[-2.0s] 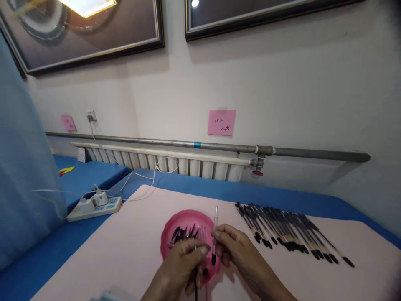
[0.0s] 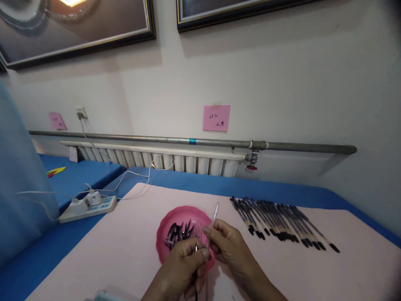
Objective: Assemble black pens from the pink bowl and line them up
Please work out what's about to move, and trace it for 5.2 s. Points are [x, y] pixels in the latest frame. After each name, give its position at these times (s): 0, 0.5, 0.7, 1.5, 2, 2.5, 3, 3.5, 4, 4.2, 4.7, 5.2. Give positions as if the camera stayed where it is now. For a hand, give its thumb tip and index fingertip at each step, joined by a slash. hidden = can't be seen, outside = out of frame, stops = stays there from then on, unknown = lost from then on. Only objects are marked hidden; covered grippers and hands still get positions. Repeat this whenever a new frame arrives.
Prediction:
clear pen barrel with black ends: [212, 227] [212, 226] [212, 226] [212, 226] [208, 227] [211, 227] [194, 249] hidden hidden hidden hidden hidden
thin black ink refill: [195, 280] [195, 278] [194, 278] [194, 278] [189, 286] [177, 278] [175, 278] [182, 262] [197, 276] [206, 244] hidden hidden
left hand: [210, 246]/[205, 262] [208, 241]/[201, 260] [207, 242]/[203, 256] [206, 242]/[202, 254] [204, 242]/[199, 254] [191, 235]/[187, 250] [185, 233]/[187, 244] [183, 221]/[189, 226] [179, 221]/[176, 233] [184, 227]/[182, 242] [181, 227]/[173, 241] [181, 233]/[180, 239]
right hand: [203, 225]/[213, 238] [205, 224]/[210, 228] [206, 227]/[206, 222] [205, 228]/[204, 224] [204, 230]/[200, 221] [208, 228]/[206, 219] [198, 253]/[194, 257] [188, 286]/[190, 293] [208, 294]/[213, 292] [211, 259]/[213, 263] [235, 218]/[228, 219] [246, 224]/[238, 223]

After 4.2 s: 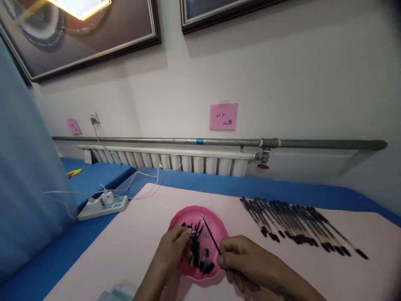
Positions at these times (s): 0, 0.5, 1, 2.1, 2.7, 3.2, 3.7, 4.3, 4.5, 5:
black pen with clear barrel: hidden hidden [252, 222] [213, 251] [204, 253] [203, 253] [204, 253] [203, 253] [205, 256] [218, 234]
left hand: [193, 227]/[191, 242] [190, 227]/[183, 241] [190, 233]/[190, 240] [174, 210]/[176, 220] [189, 218]/[194, 220] [186, 217]/[191, 219] [186, 216]/[191, 218] [186, 216]/[191, 219] [181, 213]/[183, 216] [194, 226]/[190, 239]
right hand: [221, 260]/[223, 264] [245, 219]/[238, 220] [257, 226]/[249, 225] [215, 255]/[216, 262] [205, 257]/[210, 264] [203, 241]/[195, 258] [200, 249]/[203, 260] [202, 240]/[196, 254] [200, 254]/[205, 257] [216, 232]/[219, 240]

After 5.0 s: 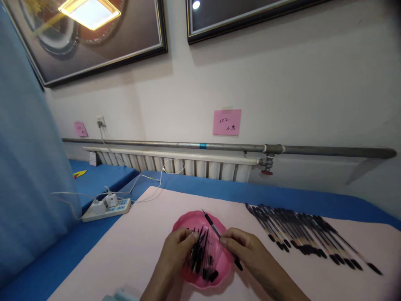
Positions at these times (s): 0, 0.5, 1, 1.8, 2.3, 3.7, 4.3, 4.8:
black pen with clear barrel: [222, 240] [214, 250] [212, 260] [224, 233] [224, 231] [227, 228] [217, 240] [209, 268]
left hand: [198, 231]/[193, 244] [196, 226]/[199, 239] [174, 214]/[176, 220] [221, 254]/[216, 264] [225, 250]/[214, 260] [225, 247]/[221, 261] [203, 232]/[201, 248] [197, 225]/[196, 239]
right hand: [220, 238]/[223, 247] [212, 247]/[215, 257] [212, 259]/[215, 267] [220, 231]/[223, 244] [220, 230]/[222, 243] [225, 226]/[228, 237] [216, 240]/[221, 250] [209, 265]/[211, 271]

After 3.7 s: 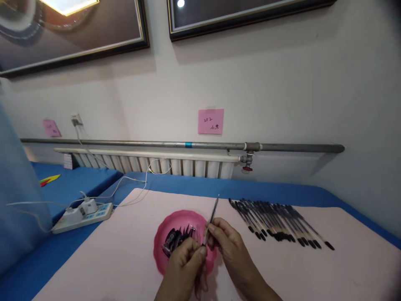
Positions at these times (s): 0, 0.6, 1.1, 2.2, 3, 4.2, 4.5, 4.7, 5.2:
black pen with clear barrel: [210, 224] [200, 237] [192, 267] [200, 248] hidden hidden hidden hidden hidden
black pen with clear barrel: hidden hidden hidden hidden [216, 221] [193, 255] [192, 258] [192, 261] [190, 257]
left hand: [207, 244]/[204, 258] [187, 231]/[185, 247] [181, 225]/[180, 238] [174, 222]/[174, 236] [180, 225]/[182, 226] [185, 229]/[187, 237] [179, 227]/[182, 228] [178, 225]/[181, 228] [174, 223]/[179, 224]
right hand: [207, 223]/[210, 234] [199, 238]/[204, 247] [192, 264]/[193, 270] [205, 237]/[207, 245] [225, 227]/[218, 225] [195, 258]/[197, 262] [195, 260]/[195, 265] [192, 268]/[198, 263] [190, 255]/[192, 265]

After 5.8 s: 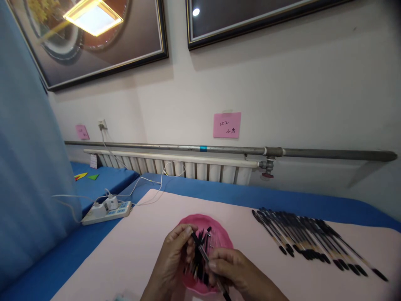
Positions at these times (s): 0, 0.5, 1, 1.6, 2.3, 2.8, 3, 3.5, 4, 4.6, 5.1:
black pen with clear barrel: [210, 265] [211, 262] [228, 250] [227, 255] [228, 241] [219, 248] [219, 247] [213, 265] [213, 267] [223, 237] [224, 237]
thin black ink refill: hidden hidden [182, 232] [209, 258] [218, 241] hidden hidden hidden hidden hidden hidden
left hand: [193, 226]/[197, 229] [189, 222]/[190, 230] [165, 215]/[165, 223] [188, 224]/[190, 236] [191, 226]/[189, 233] [199, 232]/[194, 247] [201, 240]/[198, 249] [201, 230]/[199, 241] [188, 221]/[184, 236] [219, 255]/[211, 261] [225, 253]/[222, 272]
right hand: [209, 263]/[211, 270] [211, 269]/[216, 267] [229, 251]/[232, 256] [214, 258]/[217, 257] [224, 245]/[227, 244] [213, 247]/[215, 256] [213, 243]/[215, 254] [208, 259]/[208, 274] [215, 271]/[216, 281] [218, 236]/[223, 247] [220, 236]/[223, 250]

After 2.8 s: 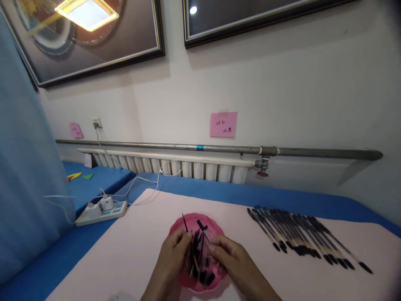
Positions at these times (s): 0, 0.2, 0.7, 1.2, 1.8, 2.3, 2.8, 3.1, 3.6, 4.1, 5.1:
black pen with clear barrel: [215, 247] [215, 246] [208, 264] [209, 265] [219, 235] [219, 235] [220, 233] [221, 234] [222, 231] [217, 245] [217, 248]
left hand: [195, 231]/[190, 245] [197, 238]/[194, 247] [197, 228]/[195, 240] [184, 221]/[180, 235] [215, 253]/[206, 259] [220, 252]/[217, 270] [220, 250]/[212, 259] [214, 242]/[218, 259] [216, 245]/[221, 265] [193, 240]/[194, 249] [214, 266]/[219, 271]
right hand: [208, 246]/[210, 254] [209, 242]/[211, 253] [204, 257]/[204, 272] [210, 269]/[211, 279] [214, 234]/[219, 245] [216, 235]/[219, 248] [216, 232]/[216, 242] [219, 232]/[214, 236] [221, 230]/[215, 236] [215, 247]/[212, 231] [245, 227]/[240, 224]

